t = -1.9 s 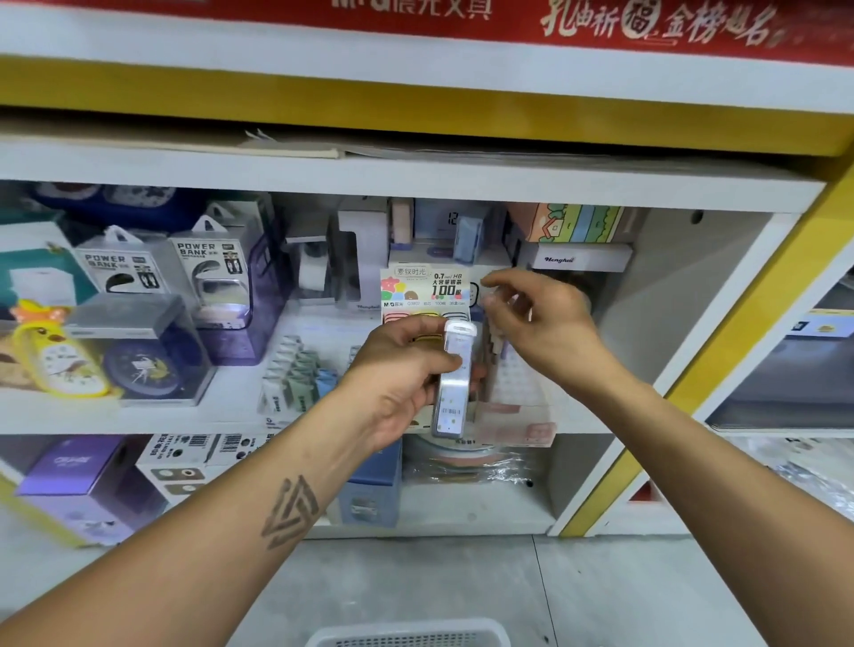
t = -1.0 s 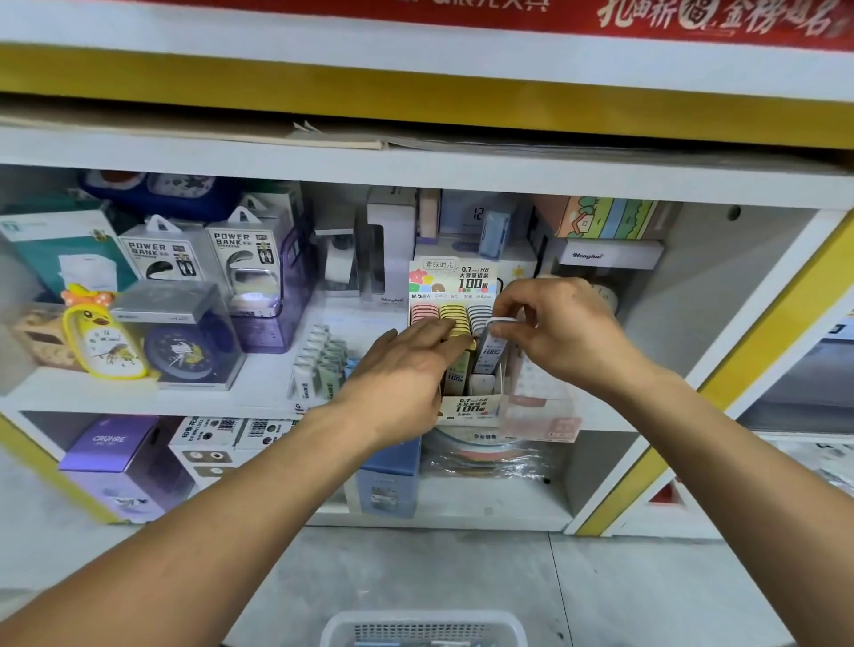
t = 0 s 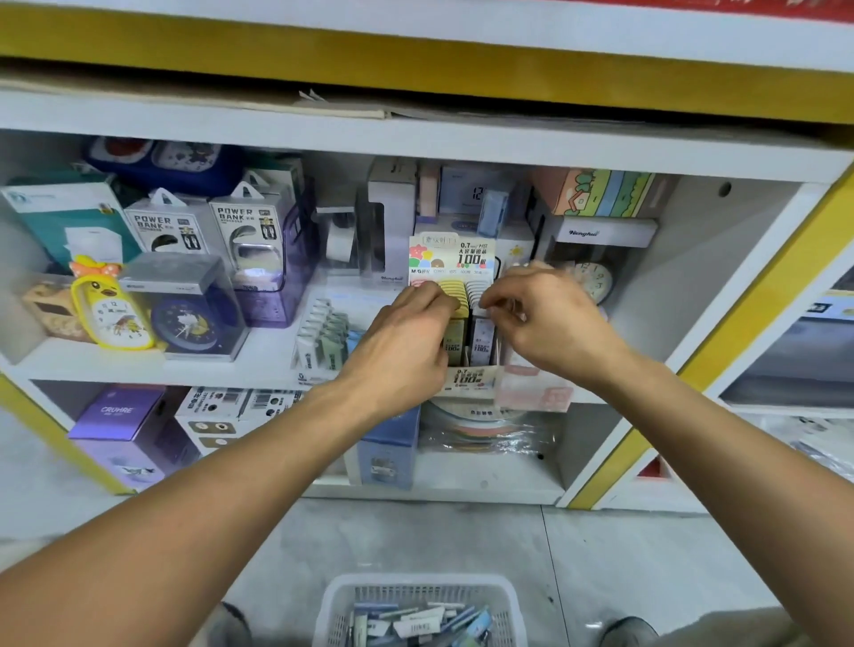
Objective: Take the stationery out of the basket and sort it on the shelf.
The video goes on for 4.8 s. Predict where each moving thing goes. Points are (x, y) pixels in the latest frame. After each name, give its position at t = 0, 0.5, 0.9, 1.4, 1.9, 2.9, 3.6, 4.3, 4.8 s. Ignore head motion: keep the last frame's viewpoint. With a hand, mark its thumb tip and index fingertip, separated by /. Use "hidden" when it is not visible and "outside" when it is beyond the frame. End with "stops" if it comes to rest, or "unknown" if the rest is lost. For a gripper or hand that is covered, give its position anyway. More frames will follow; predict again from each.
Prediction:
white-capped pencil lead case: hidden hidden hidden hidden hidden hidden hidden outside (482, 475)
white-capped pencil lead case: hidden hidden hidden hidden hidden hidden outside outside (434, 563)
white-capped pencil lead case: hidden hidden hidden hidden hidden hidden hidden (427, 605) (449, 431)
yellow-capped pencil lead case: hidden hidden hidden hidden hidden hidden hidden (409, 583) (416, 410)
left hand: (427, 342)/(451, 309) (396, 587)/(391, 571) outside outside outside outside outside outside/(430, 622) (481, 485)/(469, 448)
right hand: (494, 306)/(481, 306) (464, 634)/(452, 623) outside outside outside outside outside outside/(447, 632) (471, 511)/(470, 486)

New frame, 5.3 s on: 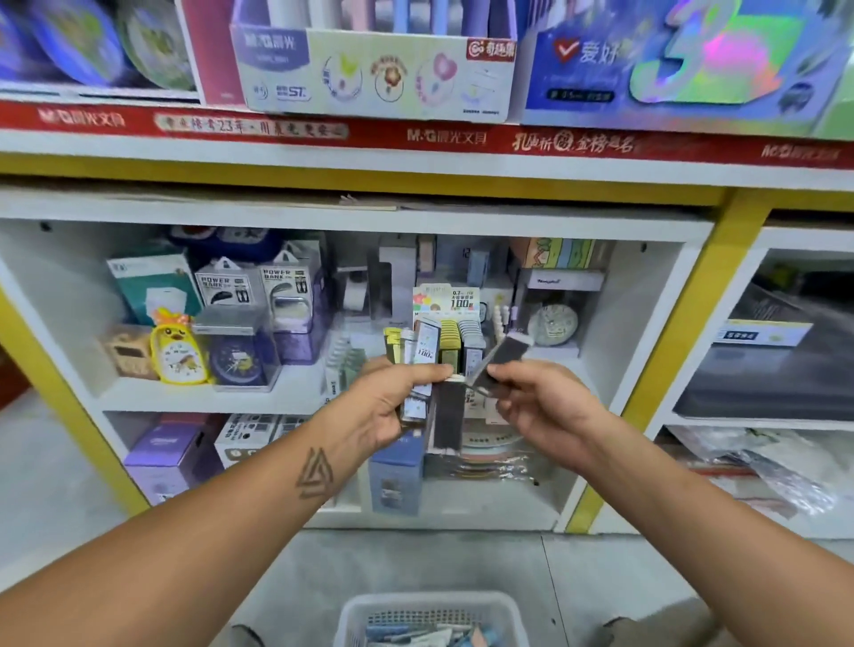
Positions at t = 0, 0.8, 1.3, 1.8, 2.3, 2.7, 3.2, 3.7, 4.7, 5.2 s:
white-capped pencil lead case: (498, 363) (503, 330) (475, 335) (468, 357) (466, 361) hidden hidden hidden hidden hidden
white-capped pencil lead case: (448, 414) (433, 377) (426, 367) (424, 367) (439, 298) (478, 344) (469, 361) hidden hidden hidden
white-capped pencil lead case: (424, 352) (410, 316) (403, 312) (400, 310) (387, 318) (395, 324) (423, 343) (482, 331) hidden hidden
white-capped pencil lead case: (414, 394) (399, 339) (393, 333) (389, 337) (379, 347) (384, 355) (404, 370) (404, 359) (475, 334) (472, 360)
yellow-capped pencil lead case: (394, 347) (384, 308) (378, 301) (373, 302) (362, 310) (370, 314) (401, 326) (401, 339) (400, 362) (402, 360)
left hand: (455, 377)/(429, 361) (439, 340)/(419, 326) (434, 332)/(412, 320) (428, 329)/(403, 318) (412, 334)/(405, 332) (420, 339)/(411, 340) (439, 328)/(437, 350) (420, 325)/(428, 351) (417, 335)/(426, 349) (421, 332)/(428, 350)
right hand: (491, 375)/(498, 368) (488, 333)/(500, 308) (473, 319)/(479, 322) (460, 333)/(448, 317) (462, 328)/(460, 323) (480, 320)/(486, 309) (461, 320)/(459, 315) (494, 308)/(493, 295) (487, 311)/(483, 301) (484, 344)/(481, 341)

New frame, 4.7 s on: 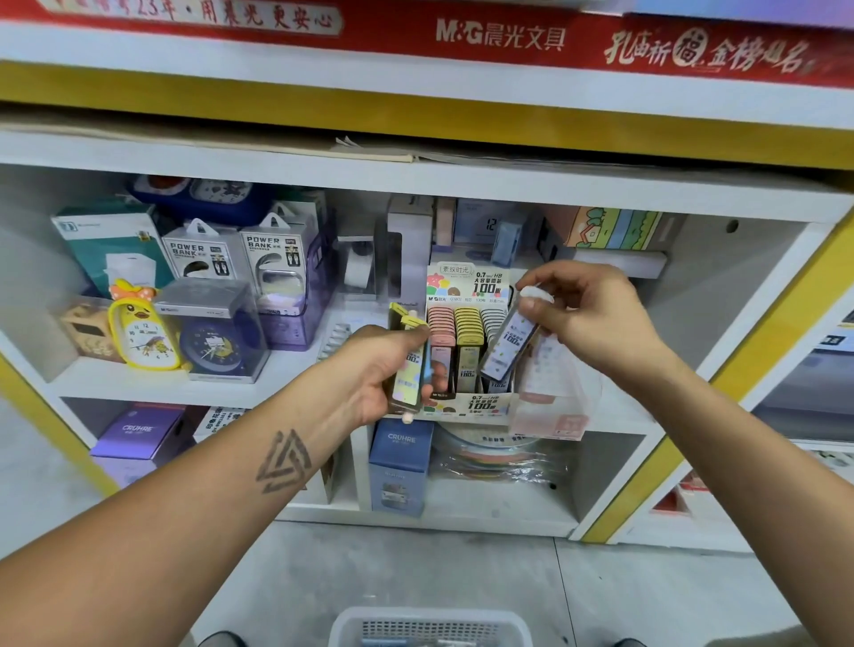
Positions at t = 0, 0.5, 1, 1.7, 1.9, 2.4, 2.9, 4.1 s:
white-capped pencil lead case: (511, 336) (503, 366) (502, 377) stops
yellow-capped pencil lead case: (410, 365) (413, 363) (414, 370) (429, 363) (428, 361) (474, 346) (463, 370) hidden
yellow-capped pencil lead case: (396, 323) (402, 318) (409, 319) (410, 320) (409, 319) (374, 322) (396, 334) (471, 358)
blue eraser: hidden hidden (438, 363) (418, 358) (412, 356) (397, 352) (422, 352) (421, 368)
pale pink pen: (407, 415) (411, 414) (410, 422) (420, 416) (422, 408) (378, 362) (398, 372) (391, 374)
left hand: (432, 330)/(442, 347) (438, 327)/(445, 348) (441, 332)/(452, 356) (453, 344)/(460, 350) (452, 327)/(462, 348) (405, 336)/(410, 347) (429, 349)/(439, 351) (429, 369)/(432, 366)
right hand: (524, 303)/(521, 290) (517, 344)/(513, 340) (524, 353)/(520, 358) (473, 316)/(474, 312) (455, 328)/(460, 321) (477, 323)/(474, 313) (450, 315)/(445, 314) (476, 338)/(481, 336)

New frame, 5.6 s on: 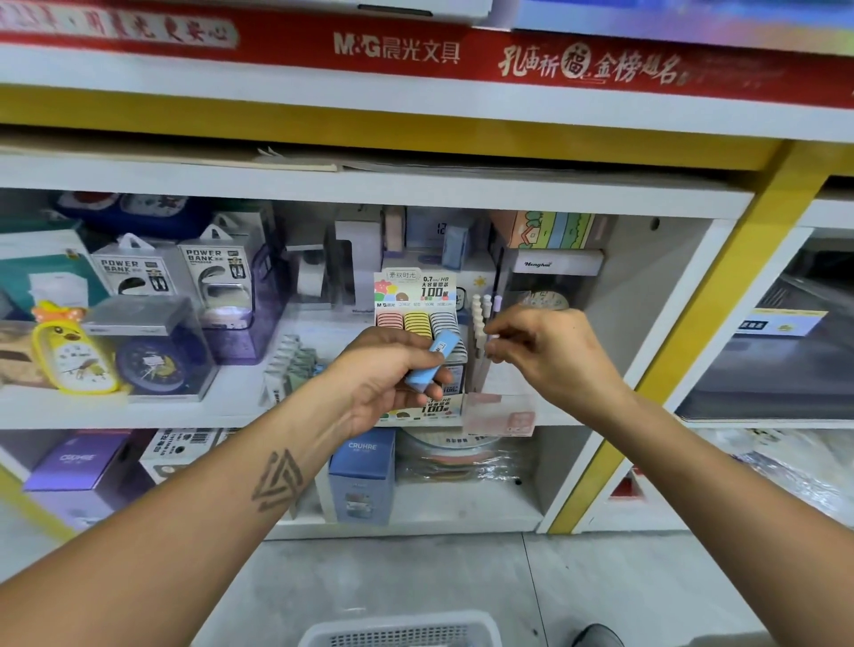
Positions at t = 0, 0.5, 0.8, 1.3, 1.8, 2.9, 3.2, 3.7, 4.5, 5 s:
blue eraser: (431, 362) (429, 357) (404, 359) (352, 344) (335, 357) (329, 374) stops
left hand: (441, 362)/(433, 353) (421, 368)/(430, 346) (391, 357)/(382, 338) (272, 363)/(298, 338) (261, 409)/(305, 350) (314, 429)/(326, 426) (369, 542)/(379, 534) outside outside outside
right hand: (488, 341)/(486, 331) (479, 338)/(472, 328) (387, 375)/(385, 348) (347, 330)/(342, 325) (338, 340)/(336, 331) (362, 405)/(339, 408) (439, 540)/(416, 546) outside outside outside

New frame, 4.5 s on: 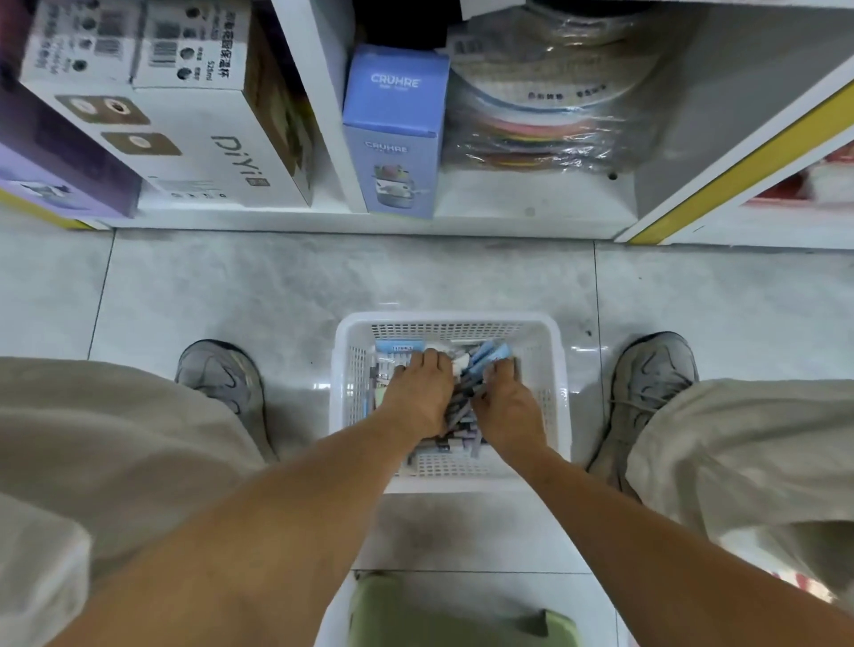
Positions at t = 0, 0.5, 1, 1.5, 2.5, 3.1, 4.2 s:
bunch of pastel pens: (460, 394) (461, 382) (464, 417) hidden hidden hidden hidden
purple pen: hidden hidden hidden (521, 300) outside outside outside
purple pen: hidden hidden hidden (489, 291) outside outside outside
left hand: (436, 418)/(438, 363) (430, 403)/(437, 373) (459, 420)/(466, 396) (543, 304)/(560, 276) outside unknown
right hand: (485, 390)/(496, 367) (498, 397)/(505, 380) (506, 406)/(506, 391) (619, 223)/(585, 212) unknown

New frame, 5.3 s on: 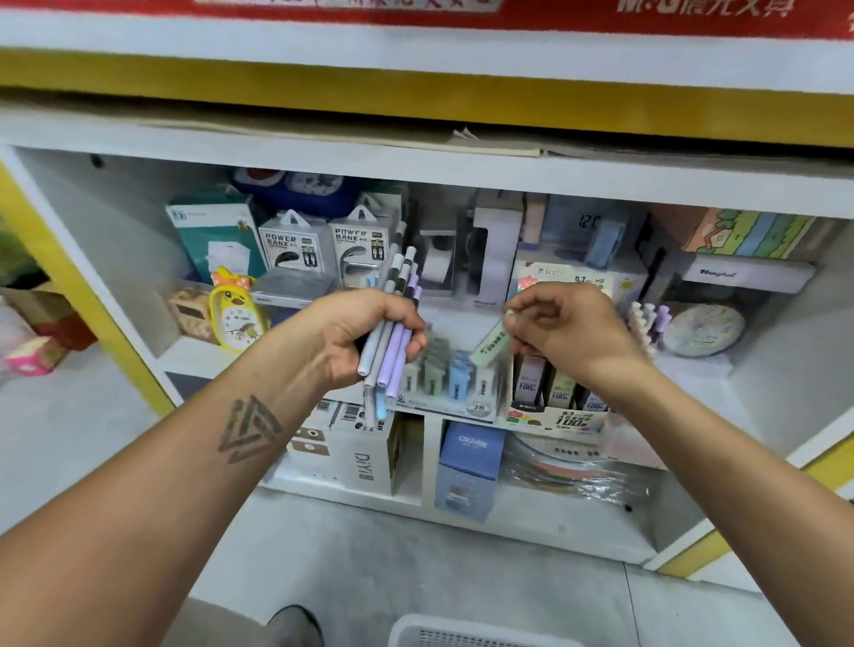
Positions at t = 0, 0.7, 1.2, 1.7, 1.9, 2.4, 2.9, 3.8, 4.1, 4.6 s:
bunch of pastel pens: (388, 334) (359, 337) (423, 330) (581, 352) (587, 361) (599, 358) (609, 366) (598, 361) (602, 359) (616, 366)
green eraser: (491, 341) (439, 349) hidden hidden hidden hidden hidden hidden hidden hidden
purple pen: (402, 350) (368, 362) (434, 359) (608, 382) (708, 338) (686, 356) (663, 346) (686, 354) (686, 354) hidden
purple pen: (394, 340) (359, 354) (423, 346) (603, 373) (615, 375) (625, 372) (637, 375) (729, 344) (706, 357) (693, 358)
left hand: (417, 335)/(417, 326) (388, 347)/(387, 341) (455, 342)/(456, 334) (625, 364)/(632, 369) (631, 365)/(634, 366) (642, 367)/(635, 358) (656, 377)/(649, 368) (630, 372)/(631, 371) (633, 372)/(638, 370) (646, 384)/(652, 384)
right hand: (507, 319)/(507, 315) (457, 329)/(447, 328) (470, 303)/(458, 300) (657, 319)/(654, 316) (772, 286)/(772, 286) (701, 330)/(708, 326) (691, 336)/(671, 323) (758, 297)/(762, 285) (711, 328)/(716, 323) (697, 320)/(684, 312)

